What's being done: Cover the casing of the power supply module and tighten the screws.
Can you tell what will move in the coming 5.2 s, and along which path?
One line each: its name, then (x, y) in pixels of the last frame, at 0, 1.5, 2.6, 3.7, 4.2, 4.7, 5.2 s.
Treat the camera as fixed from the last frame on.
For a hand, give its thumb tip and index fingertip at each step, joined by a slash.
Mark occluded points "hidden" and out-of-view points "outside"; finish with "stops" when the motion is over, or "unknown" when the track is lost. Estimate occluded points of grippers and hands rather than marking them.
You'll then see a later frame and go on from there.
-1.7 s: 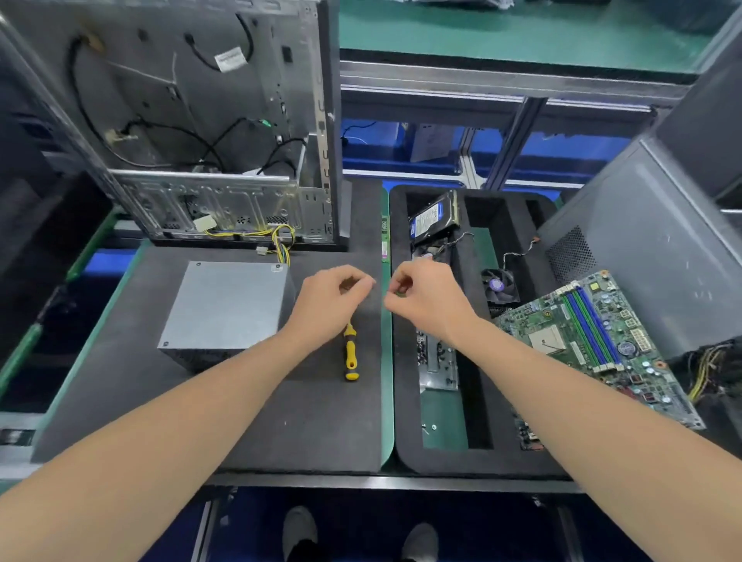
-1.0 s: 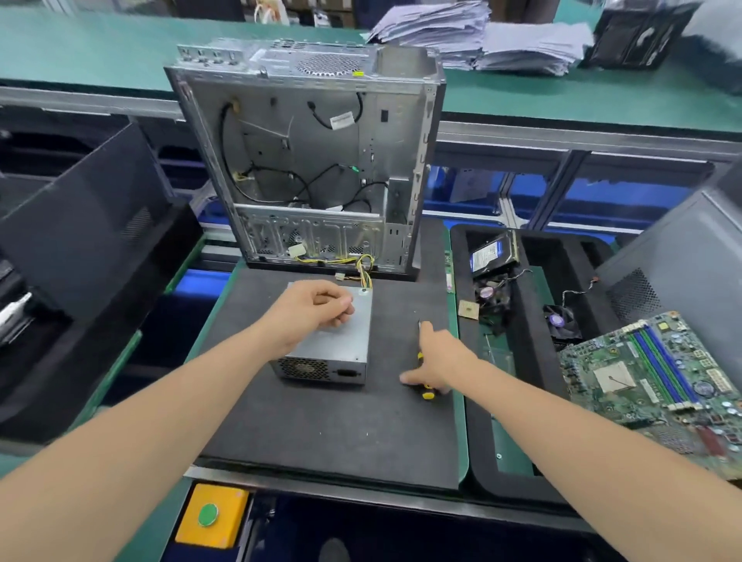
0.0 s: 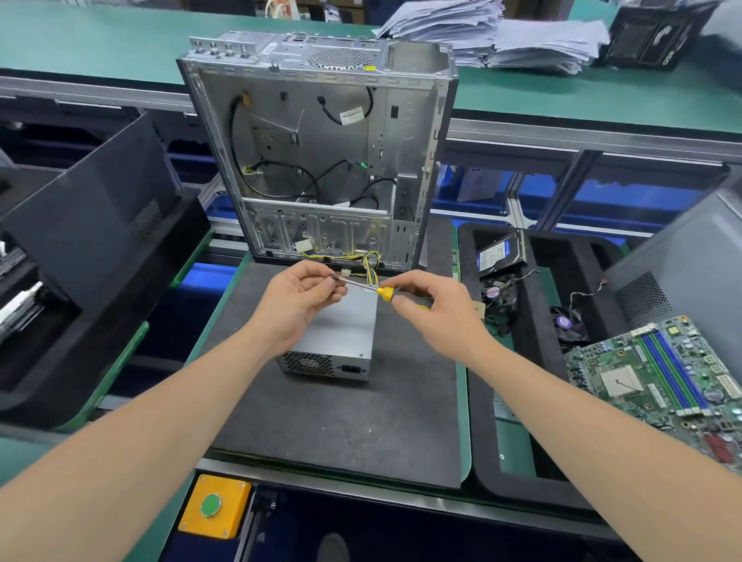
yellow and black screwdriver: (388, 294) (359, 306) (358, 319) (357, 323) (356, 320) (359, 313) (364, 311)
left hand: (333, 284)/(331, 277) (357, 355)/(360, 350) (363, 356)/(365, 349) stops
right hand: (397, 298)/(381, 287) (344, 317)/(360, 302) (365, 311)/(353, 315) (365, 317)/(353, 321) (362, 311)/(348, 315) (353, 316)/(351, 315) (351, 321)/(352, 315)

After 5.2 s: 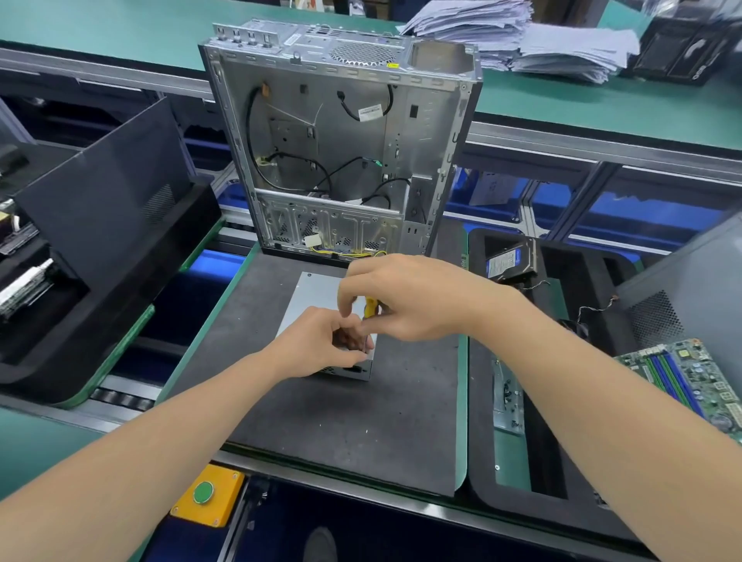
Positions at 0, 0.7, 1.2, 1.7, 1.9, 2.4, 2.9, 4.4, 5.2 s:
yellow and black screwdriver: (370, 313) (369, 317) (363, 318) (361, 316) (362, 310) (341, 283) (330, 315) outside outside
left hand: (363, 356)/(368, 348) (363, 356)/(366, 349) (363, 355)/(369, 347) (364, 356)/(368, 348) (364, 348)/(366, 342) (309, 265)/(304, 248) (332, 291)/(337, 296) outside (200, 494)/(197, 487)
right hand: (356, 321)/(357, 315) (343, 292)/(390, 295) (353, 312)/(351, 296) (347, 301)/(351, 291) (353, 287)/(356, 283) (359, 296)/(359, 281) (327, 319)/(340, 314) outside (212, 502)/(230, 493)

